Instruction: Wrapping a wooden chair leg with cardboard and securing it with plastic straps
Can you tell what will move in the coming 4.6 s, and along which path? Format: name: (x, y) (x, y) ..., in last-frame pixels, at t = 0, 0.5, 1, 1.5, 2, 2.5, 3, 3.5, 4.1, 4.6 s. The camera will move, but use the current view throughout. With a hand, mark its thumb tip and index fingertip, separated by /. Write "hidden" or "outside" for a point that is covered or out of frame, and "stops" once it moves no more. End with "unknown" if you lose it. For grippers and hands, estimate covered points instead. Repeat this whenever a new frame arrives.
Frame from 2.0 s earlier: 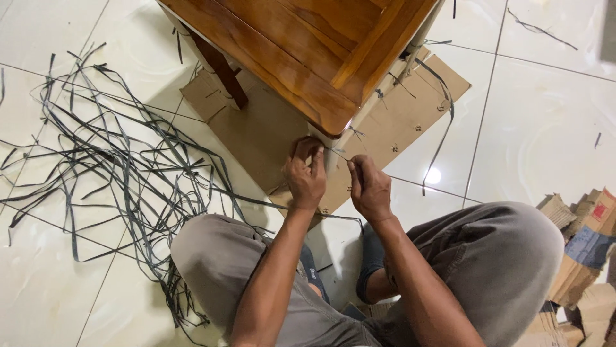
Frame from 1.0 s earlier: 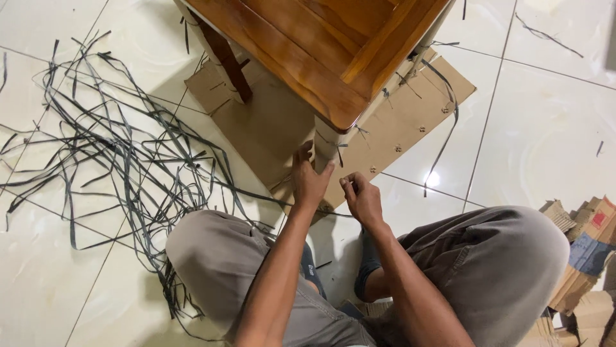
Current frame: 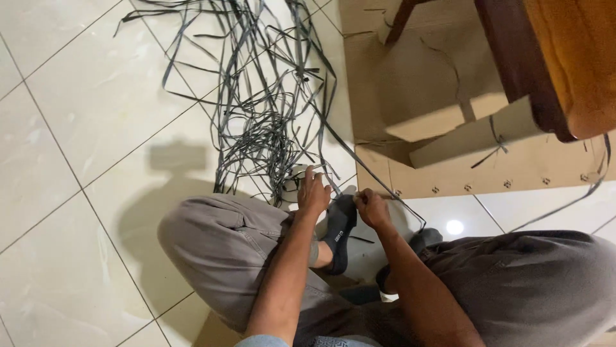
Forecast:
dark plastic strap: hidden (309, 161) (333, 149) (354, 148) (445, 156) (510, 151) (452, 142) (430, 107) (423, 123) (435, 160)
left hand: (328, 187)/(320, 177) (315, 161)/(314, 153) (316, 133)/(315, 130) (335, 130)/(334, 131) (418, 133)/(416, 129) (465, 143)/(449, 115) (399, 149)/(397, 150) (426, 121)/(428, 118) (417, 127)/(410, 125) (434, 149)/(429, 149)
right hand: (357, 200)/(359, 199) (354, 197)/(357, 196) (354, 160)/(348, 159) (372, 160)/(370, 162) (455, 185)/(453, 190) (506, 168)/(499, 172) (471, 137)/(468, 141) (465, 138)/(462, 142) (470, 144)/(463, 150) (463, 160)/(452, 164)

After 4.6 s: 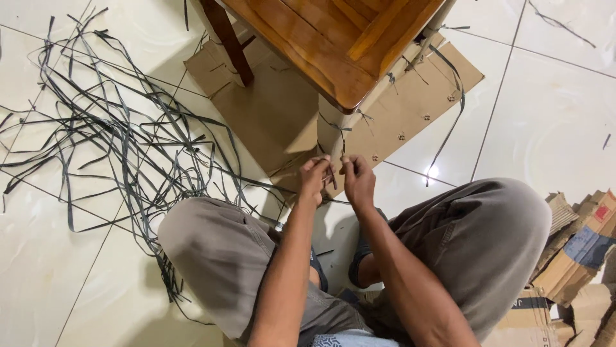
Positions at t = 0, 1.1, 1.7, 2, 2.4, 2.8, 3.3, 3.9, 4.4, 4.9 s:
dark plastic strap: (332, 166) (332, 161) (330, 157) (332, 156) (335, 156) (334, 155) (336, 160) (337, 152) (336, 152) (339, 157)
left hand: (329, 157)/(327, 159) (334, 161)/(335, 165) (326, 160)/(326, 162) (329, 156)/(328, 161) (328, 155)/(330, 156) (332, 157)/(331, 157) (333, 164)/(333, 165) (320, 156)/(319, 163) stops
right hand: (346, 157)/(343, 163) (338, 167)/(337, 161) (339, 163)/(332, 158) (335, 163)/(334, 160) (340, 159)/(338, 161) (339, 163)/(338, 158) (340, 163)/(341, 159) (354, 151)/(355, 158) (359, 147)/(358, 151) (361, 146)/(360, 151)

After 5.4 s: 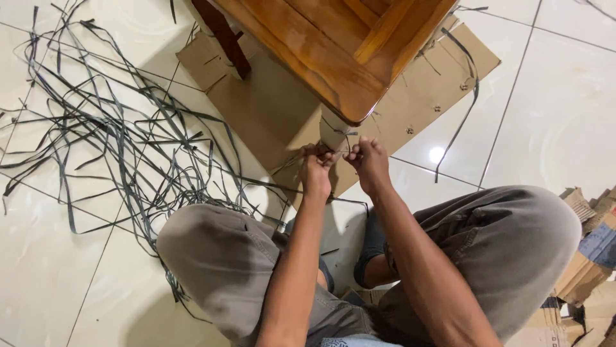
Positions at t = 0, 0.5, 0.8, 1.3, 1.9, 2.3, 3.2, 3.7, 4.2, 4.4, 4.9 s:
left hand: (313, 145)/(315, 147) (322, 154)/(323, 158) (327, 157)/(330, 164) (339, 167)/(339, 172) (337, 166)/(335, 161) (337, 166)/(335, 160) (330, 160)/(331, 160) (334, 157)/(331, 159) (335, 158)/(331, 160) (332, 158)/(329, 161) (330, 158)/(329, 161)
right hand: (362, 138)/(364, 143) (339, 160)/(344, 157) (340, 159)/(346, 158) (337, 158)/(336, 160) (336, 160)/(336, 160) (336, 160)/(338, 159) (336, 161)/(337, 157) (338, 159)/(338, 158) (340, 159)/(340, 158) (340, 160)/(337, 159) (337, 163)/(334, 159)

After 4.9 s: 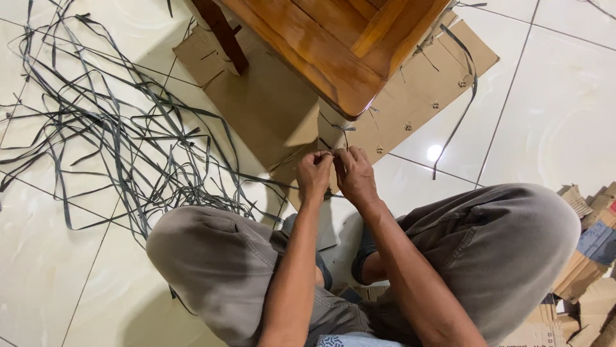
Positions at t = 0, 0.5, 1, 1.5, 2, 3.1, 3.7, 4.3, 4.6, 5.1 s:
dark plastic strap: (331, 150) (334, 149) (335, 151) (335, 151) (333, 152) (332, 155) (335, 165) stops
left hand: (329, 154)/(328, 158) (330, 158)/(331, 153) (330, 158)/(331, 154) (328, 154)/(323, 157) (320, 154)/(319, 152) (321, 158)/(323, 159) (317, 199)/(318, 195) (274, 219)/(270, 216) (257, 227)/(251, 224) (251, 227)/(251, 225)
right hand: (336, 160)/(333, 156) (336, 157)/(335, 155) (337, 157)/(336, 155) (346, 155)/(349, 152) (346, 157)/(352, 158) (336, 185)/(340, 190) (327, 215)/(331, 216) (305, 224)/(309, 203) (300, 227)/(296, 215) (305, 228)/(304, 225)

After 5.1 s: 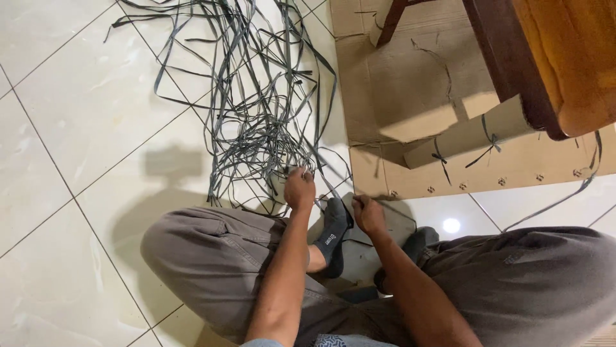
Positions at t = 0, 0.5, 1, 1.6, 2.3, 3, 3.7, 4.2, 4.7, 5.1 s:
dark plastic strap: hidden (291, 157) (344, 168) (352, 169) (377, 155) (344, 170) (361, 166) (403, 179) (428, 190) (446, 200)
left hand: (306, 174)/(306, 172) (288, 152)/(281, 146) (342, 172)/(341, 162) (326, 185)/(331, 179) (273, 168)/(255, 158) (346, 166)/(345, 165) (328, 151)/(328, 152) (403, 179)/(401, 181) (422, 180)/(422, 183) (438, 186)/(435, 187)
right hand: (353, 203)/(353, 199) (353, 198)/(351, 201) (370, 157)/(352, 165) (383, 153)/(380, 160) (410, 149)/(400, 149) (351, 177)/(348, 188) (393, 174)/(395, 178) (412, 176)/(400, 183) (430, 198)/(429, 205) (452, 210)/(448, 217)

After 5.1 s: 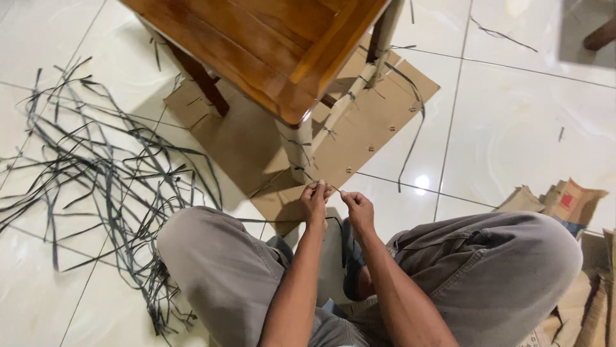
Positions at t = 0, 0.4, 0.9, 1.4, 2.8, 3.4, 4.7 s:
dark plastic strap: (334, 188) (334, 186) (309, 177) (326, 155) (305, 194) (299, 193) (302, 186)
left hand: (322, 181)/(323, 184) (321, 176)/(321, 179) (285, 166)/(286, 169) (288, 148)/(289, 149) (296, 185)/(297, 186) (303, 186)/(302, 188) (302, 196)/(305, 189)
right hand: (340, 193)/(343, 199) (340, 191)/(341, 196) (325, 187)/(325, 190) (329, 156)/(332, 160) (311, 185)/(311, 192) (299, 200)/(300, 201) (303, 181)/(305, 183)

